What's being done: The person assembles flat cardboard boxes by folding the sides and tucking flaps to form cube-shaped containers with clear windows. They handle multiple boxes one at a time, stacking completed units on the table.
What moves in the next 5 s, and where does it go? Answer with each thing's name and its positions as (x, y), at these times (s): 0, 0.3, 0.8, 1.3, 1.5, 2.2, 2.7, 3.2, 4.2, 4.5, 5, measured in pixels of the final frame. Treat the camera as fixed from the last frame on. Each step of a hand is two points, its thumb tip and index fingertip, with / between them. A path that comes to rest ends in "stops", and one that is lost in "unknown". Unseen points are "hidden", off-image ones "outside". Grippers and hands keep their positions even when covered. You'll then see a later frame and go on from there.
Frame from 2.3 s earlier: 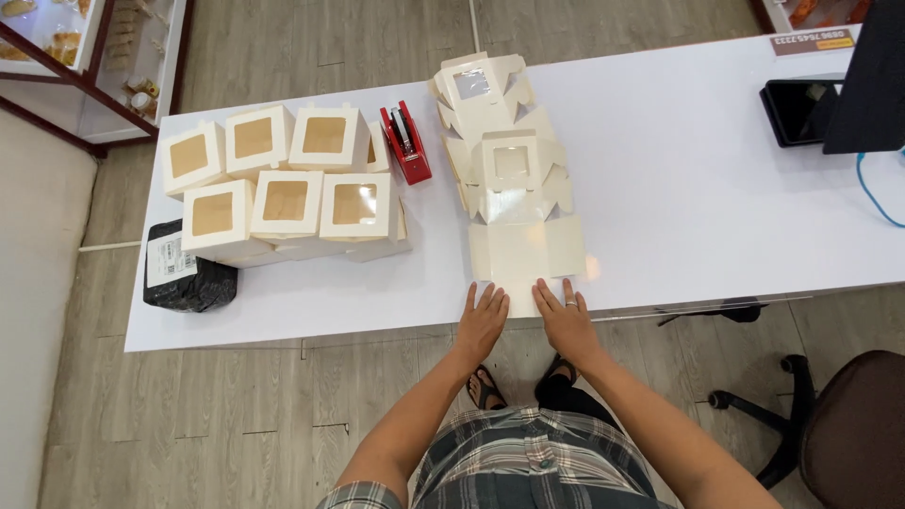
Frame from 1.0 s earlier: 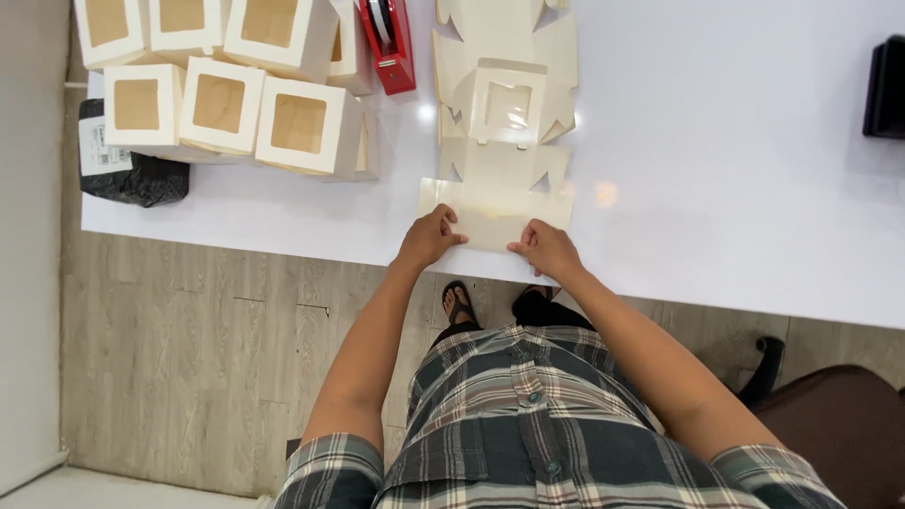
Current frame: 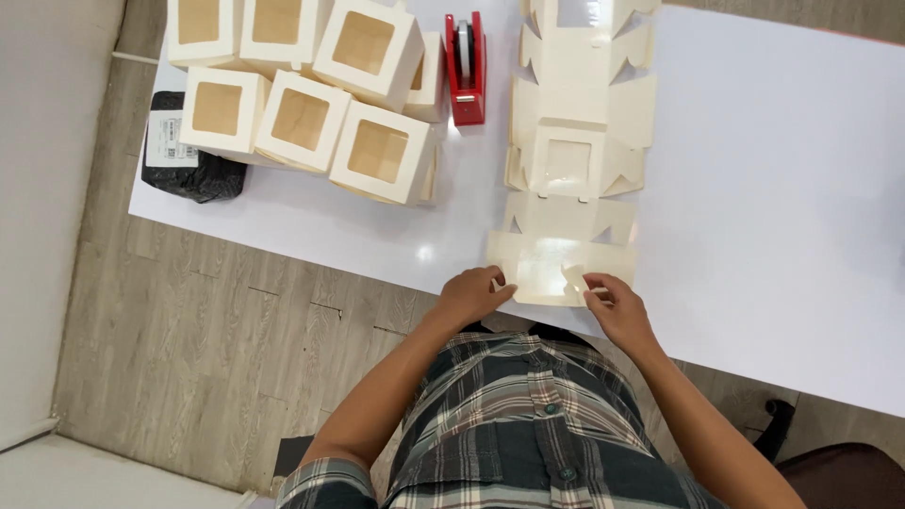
cream cardboard box with clear window: (563, 219) (550, 220) (546, 247) (555, 241) (533, 224) (587, 254) (529, 236) (597, 229) (544, 220) (555, 220) (564, 216)
left hand: (514, 287)/(502, 287) (492, 275)/(489, 267) (488, 288)/(505, 252) (501, 336)/(511, 308) (531, 326)/(540, 321) (591, 324)/(599, 305) (516, 306)/(504, 291) (475, 246)/(479, 244) (487, 278)/(489, 264) (481, 261)/(486, 257) (480, 244)/(488, 234)
right hand: (585, 293)/(585, 278) (569, 294)/(556, 264) (481, 295)/(487, 280) (567, 308)/(577, 272) (611, 304)/(596, 277) (648, 296)/(639, 267) (524, 326)/(528, 301) (600, 313)/(622, 294) (499, 284)/(505, 266) (496, 281)/(502, 262) (508, 283)/(501, 258)

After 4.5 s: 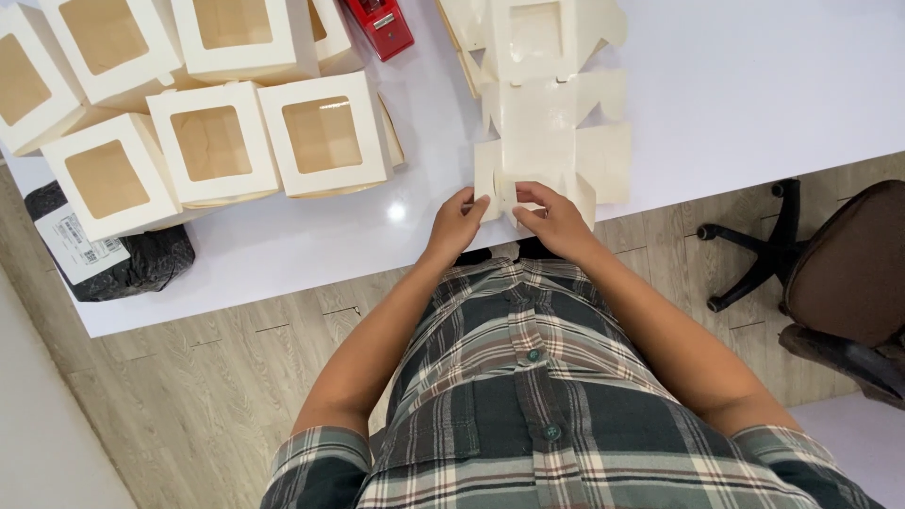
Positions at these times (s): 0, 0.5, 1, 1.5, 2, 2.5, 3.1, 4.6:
cream cardboard box with clear window: (544, 113) (559, 104) (559, 64) (566, 166) (662, 201) (630, 265) (500, 481) (563, 399)
left hand: (488, 197)/(488, 189) (484, 180)/(484, 165) (517, 189)/(509, 154) (591, 203)/(585, 123) (710, 203)/(678, 201) (665, 260)/(657, 256) (529, 471)/(537, 440) (585, 357)/(583, 368)
right hand: (514, 209)/(508, 186) (533, 206)/(514, 183) (540, 182)/(534, 173) (657, 165)/(646, 155) (759, 179)/(758, 158) (696, 232)/(674, 209) (544, 435)/(539, 432) (602, 369)/(587, 356)

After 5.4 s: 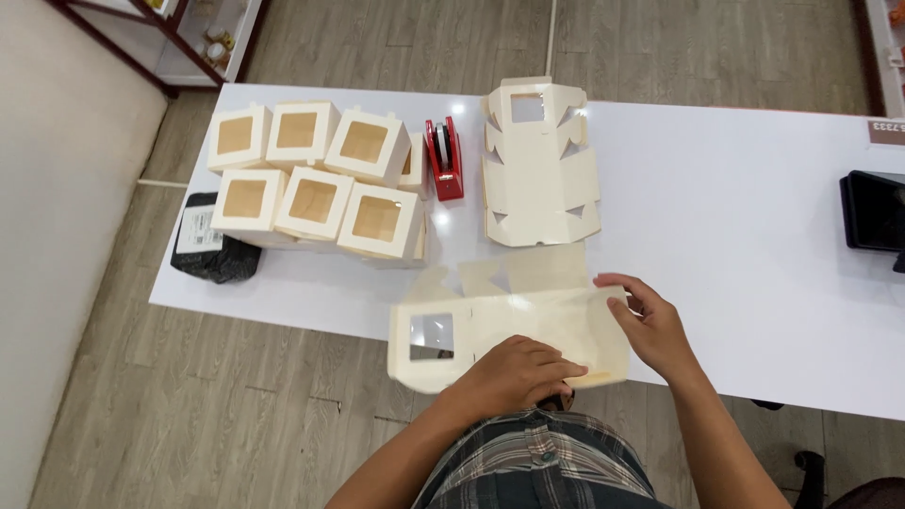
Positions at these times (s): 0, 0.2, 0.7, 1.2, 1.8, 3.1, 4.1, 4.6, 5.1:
cream cardboard box with clear window: (512, 322) (492, 330) (436, 311) (387, 296) (422, 271) (490, 319) (369, 470) (449, 508) outside
left hand: (568, 389)/(579, 371) (506, 319)/(509, 270) (419, 285)/(439, 287) (401, 287)/(401, 289) (491, 279)/(496, 287) (427, 405)/(421, 352) outside outside outside/(602, 480)
right hand: (612, 299)/(602, 275) (574, 299)/(565, 288) (534, 308)/(521, 302) (457, 297)/(436, 282) (527, 286)/(520, 252) (511, 344)/(531, 302) (424, 444)/(390, 461) (492, 501)/(440, 499) (722, 495)/(688, 497)

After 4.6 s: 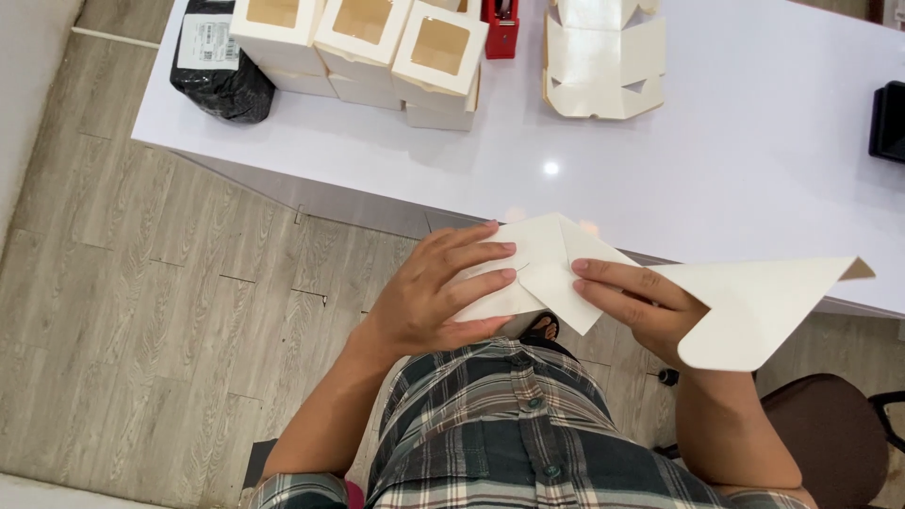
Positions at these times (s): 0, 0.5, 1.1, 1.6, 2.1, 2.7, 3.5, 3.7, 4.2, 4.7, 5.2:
cream cardboard box with clear window: (594, 280) (819, 292) (825, 274) (705, 190) (595, 116) (575, 127) (649, 132) (713, 131) (789, 100) (719, 57) (564, 83)
left hand: (513, 315)/(508, 277) (725, 331)/(750, 257) (719, 284)/(747, 237) (599, 185)/(640, 149) (554, 127)/(577, 90) (529, 125)/(526, 88) (619, 102)/(616, 126) (672, 105)/(672, 147) (772, 154)/(754, 115) (702, 115)/(710, 100) (567, 111)/(583, 97)
right hand: (633, 278)/(578, 277) (851, 276)/(819, 279) (863, 244)/(839, 236) (716, 192)/(693, 181) (594, 114)/(580, 80) (533, 138)/(514, 119) (800, 120)/(826, 72) (782, 138)/(767, 99) (784, 105)/(811, 91) (723, 105)/(755, 74) (587, 125)/(590, 131)

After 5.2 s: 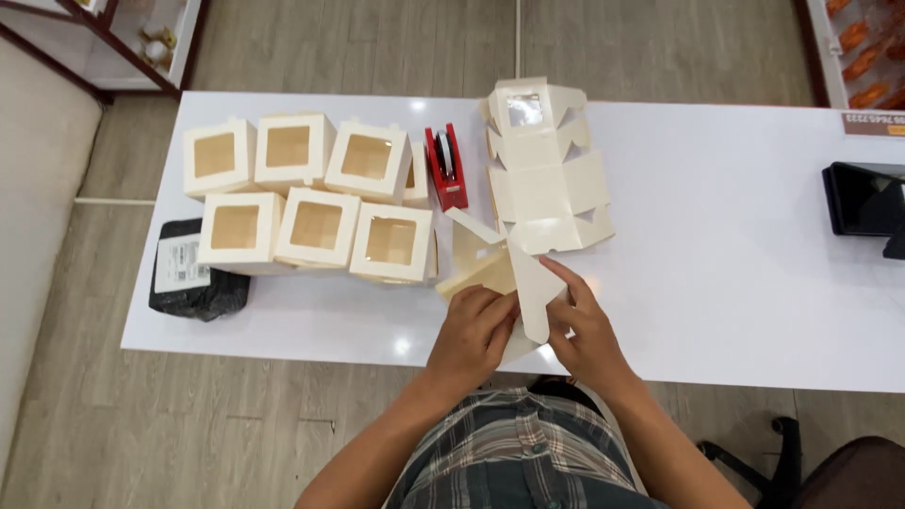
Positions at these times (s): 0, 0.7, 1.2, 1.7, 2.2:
cream cardboard box with clear window: (506, 283) (487, 306) (523, 355) (527, 338) (531, 339)
left hand: (514, 314)/(526, 298) (488, 323)/(504, 293) (479, 332)/(487, 291) (455, 293)/(482, 267) (468, 298)/(490, 272)
right hand: (537, 318)/(542, 322) (521, 330)/(523, 309) (585, 326)/(559, 331) (602, 326)/(607, 307) (612, 324)/(599, 288)

